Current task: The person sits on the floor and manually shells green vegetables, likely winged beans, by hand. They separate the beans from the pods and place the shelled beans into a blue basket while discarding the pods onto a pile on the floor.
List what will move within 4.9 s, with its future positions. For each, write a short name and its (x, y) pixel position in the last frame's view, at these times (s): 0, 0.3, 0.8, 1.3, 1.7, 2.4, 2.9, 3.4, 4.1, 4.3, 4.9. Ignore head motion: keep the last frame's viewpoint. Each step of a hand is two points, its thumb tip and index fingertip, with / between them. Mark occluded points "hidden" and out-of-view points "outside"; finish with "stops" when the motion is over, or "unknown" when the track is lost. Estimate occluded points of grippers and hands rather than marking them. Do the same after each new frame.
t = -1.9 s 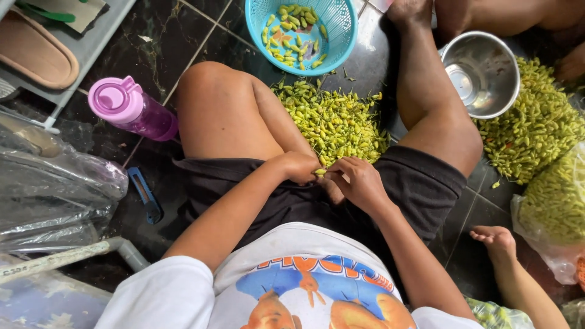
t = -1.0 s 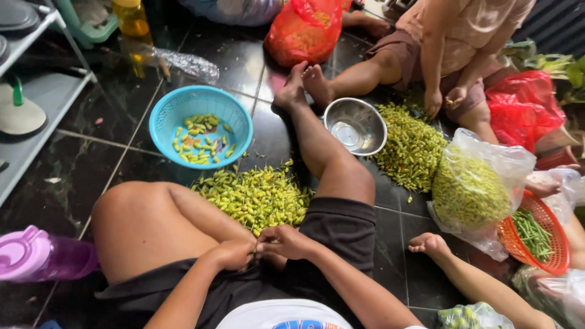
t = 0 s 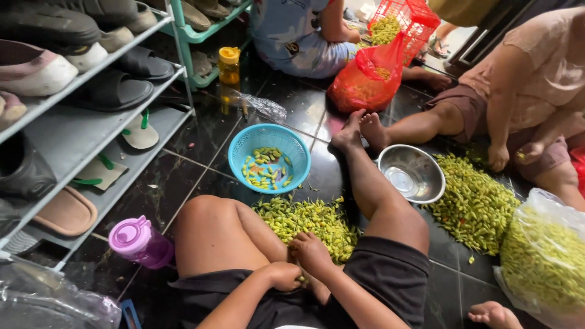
small bunch of green chilies: (301, 280) (302, 279) (303, 274) (303, 268) (302, 260) (305, 263) (304, 262) (302, 262) (307, 278) stops
left hand: (304, 284)/(293, 285) (304, 283)/(293, 284) (304, 278)/(302, 281) (304, 271)/(297, 278) (302, 263)/(304, 268) (306, 264)/(308, 269) (305, 264)/(304, 274) (301, 270)/(293, 280) (306, 279)/(298, 283) stops
right hand: (295, 249)/(290, 245) (309, 249)/(299, 242) (319, 255)/(316, 249) (309, 272)/(311, 269) (310, 263)/(313, 258) (321, 228)/(320, 215) (323, 239)/(322, 234) (307, 266)/(310, 263) (323, 258)/(317, 252) (323, 248)/(320, 240) (322, 243)/(326, 242)

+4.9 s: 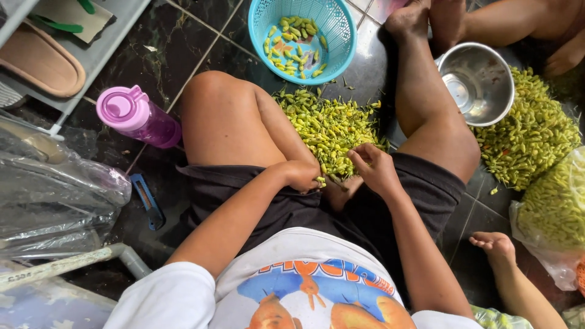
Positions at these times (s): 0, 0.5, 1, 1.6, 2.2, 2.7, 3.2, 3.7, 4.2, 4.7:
small bunch of green chilies: (321, 181) (322, 177) (321, 178) (320, 185) (322, 184) (320, 182) (319, 182) (323, 188) (348, 95) (345, 42)
left hand: (321, 185)/(308, 187) (319, 182)/(306, 188) (319, 186)/(308, 187) (317, 190)/(308, 190) (323, 186)/(310, 190) (316, 185)/(304, 191) (317, 185)/(305, 187) (317, 187)/(306, 191) (320, 194)/(314, 196) (320, 193)/(317, 195)
right hand: (349, 154)/(352, 153) (336, 174)/(336, 170) (328, 174)/(328, 172) (328, 181)/(326, 178) (331, 183)/(332, 165) (318, 177)/(320, 174) (321, 168)/(321, 173) (318, 181)/(320, 180) (355, 95)/(355, 90) (349, 36)/(346, 23)

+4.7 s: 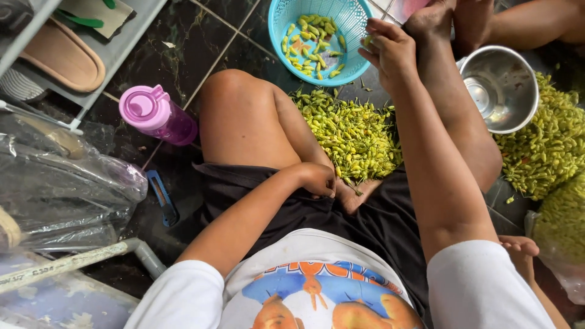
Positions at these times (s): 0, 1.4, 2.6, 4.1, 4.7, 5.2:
left hand: (334, 195)/(330, 197) (331, 189)/(333, 154) (326, 162)/(329, 124) (338, 179)/(330, 180) (329, 173)/(331, 162) (337, 178)/(342, 145)
right hand: (372, 36)/(369, 21) (309, 210)/(307, 186) (308, 180)/(307, 177) (337, 168)/(337, 165) (335, 170)/(337, 156) (368, 109)/(370, 99)

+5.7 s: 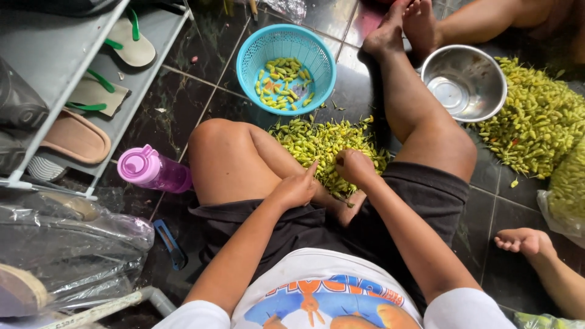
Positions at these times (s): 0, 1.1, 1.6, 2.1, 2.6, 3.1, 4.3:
left hand: (314, 188)/(317, 161) (318, 187)/(319, 191) (319, 172)/(326, 174) (319, 172)/(327, 169) (297, 91)/(285, 64) (337, 141)/(340, 138) (310, 153)/(314, 155)
right hand: (334, 165)/(335, 160) (323, 195)/(320, 192) (355, 137)/(358, 133) (347, 139)/(343, 134) (341, 141)/(339, 136) (339, 144)/(340, 145) (324, 109)/(323, 105)

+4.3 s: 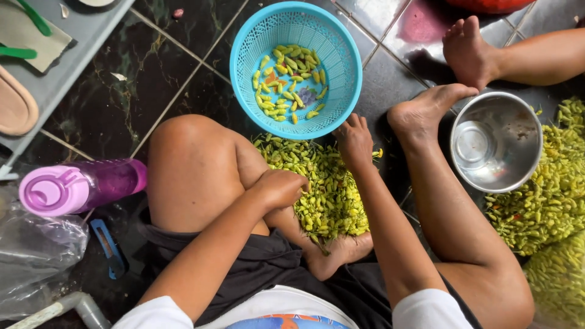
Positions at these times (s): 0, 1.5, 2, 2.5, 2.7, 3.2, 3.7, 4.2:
small green chili: hidden (378, 156) (369, 169) (338, 181) (336, 180) (330, 178) (326, 198) hidden
left hand: (303, 191)/(307, 192) (316, 159)/(316, 152) (312, 153)/(314, 131) (328, 179)/(335, 170) (330, 178)/(336, 171) (324, 182)/(334, 169) (320, 193)/(331, 191) (325, 196)/(323, 196)
right hand: (335, 133)/(336, 129) (365, 152)/(375, 153) (367, 169)/(373, 164) (343, 185)/(342, 183) (343, 179)/(343, 177) (332, 178)/(336, 175) (333, 199)/(334, 195) (338, 195)/(335, 191)

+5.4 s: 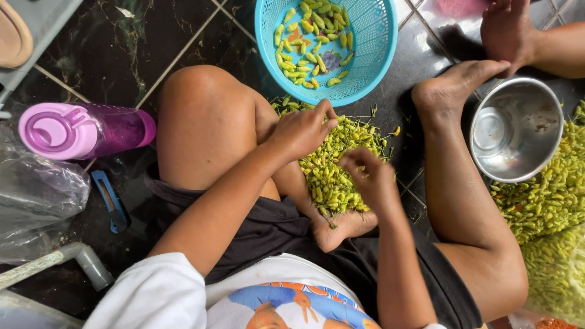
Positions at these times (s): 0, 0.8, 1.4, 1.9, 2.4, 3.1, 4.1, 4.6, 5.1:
small green chili: hidden hidden hidden hidden (362, 173) (351, 167) (340, 164) hidden hidden
left hand: (334, 123)/(331, 117) (322, 101)/(313, 61) (321, 108)/(321, 68) (322, 112)/(329, 77) (339, 139)/(354, 128) (348, 162)/(344, 165) (342, 161)/(342, 166) (335, 168)/(333, 173) (335, 150)/(338, 154)
right hand: (340, 160)/(343, 152) (341, 152)/(342, 143) (361, 162)/(373, 157) (361, 178)/(366, 161) (364, 177)/(368, 166) (357, 166)/(356, 169) (373, 164)/(374, 161) (343, 164)/(346, 161) (376, 152)/(377, 137)

